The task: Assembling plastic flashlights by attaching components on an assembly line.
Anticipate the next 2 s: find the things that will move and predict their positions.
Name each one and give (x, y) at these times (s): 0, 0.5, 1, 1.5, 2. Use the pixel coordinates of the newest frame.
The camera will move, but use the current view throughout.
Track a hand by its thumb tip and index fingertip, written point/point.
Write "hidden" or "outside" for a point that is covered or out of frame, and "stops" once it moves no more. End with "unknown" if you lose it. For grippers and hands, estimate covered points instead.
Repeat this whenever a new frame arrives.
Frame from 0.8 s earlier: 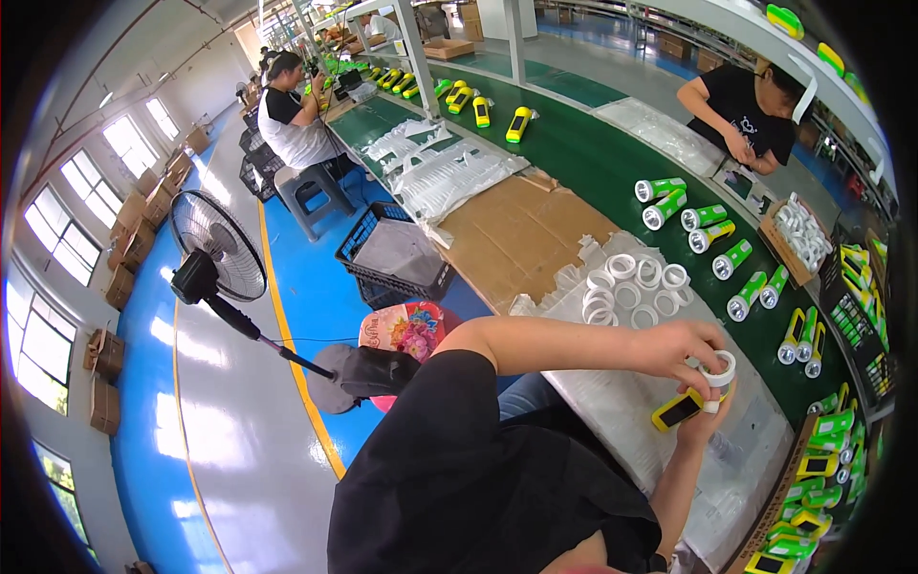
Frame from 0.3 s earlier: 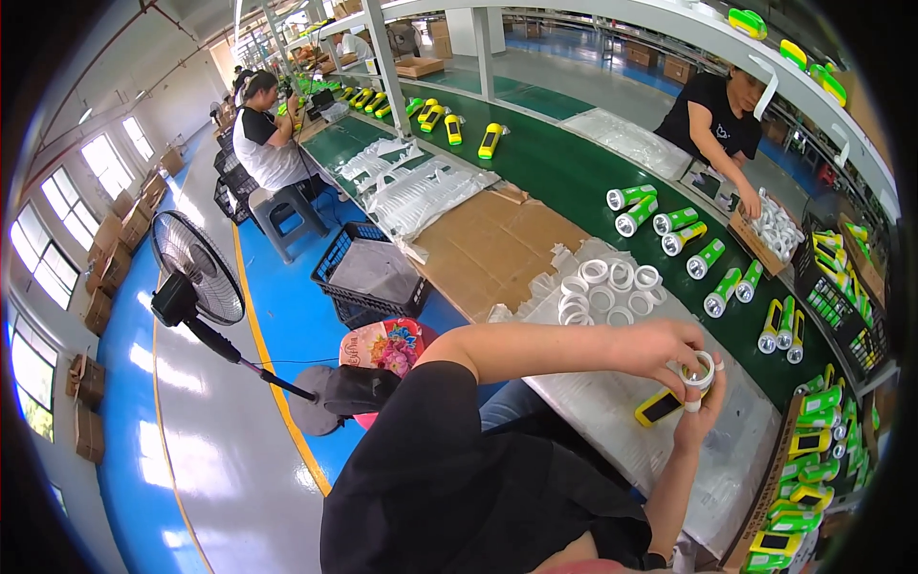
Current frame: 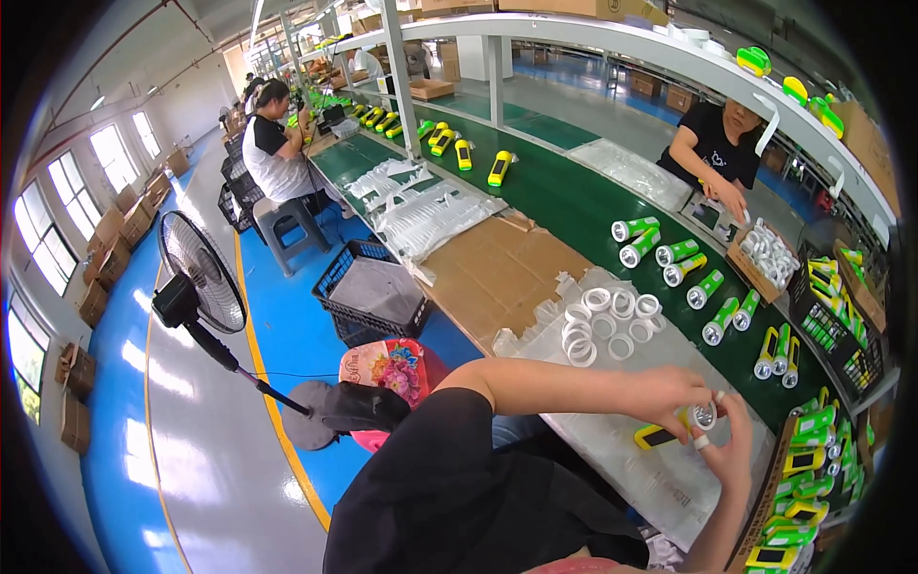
white plastic lens ring: (701, 416) (710, 426) (707, 408) (702, 407) (691, 389)
left hand: (679, 437)/(701, 405) (694, 443)/(707, 418) (694, 430)/(709, 404) (689, 429)/(702, 403) (688, 416)/(695, 381)
right hand: (694, 428)/(715, 403) (700, 433)/(720, 420) (688, 430)/(715, 390) (693, 413)/(717, 399) (642, 416)/(667, 398)

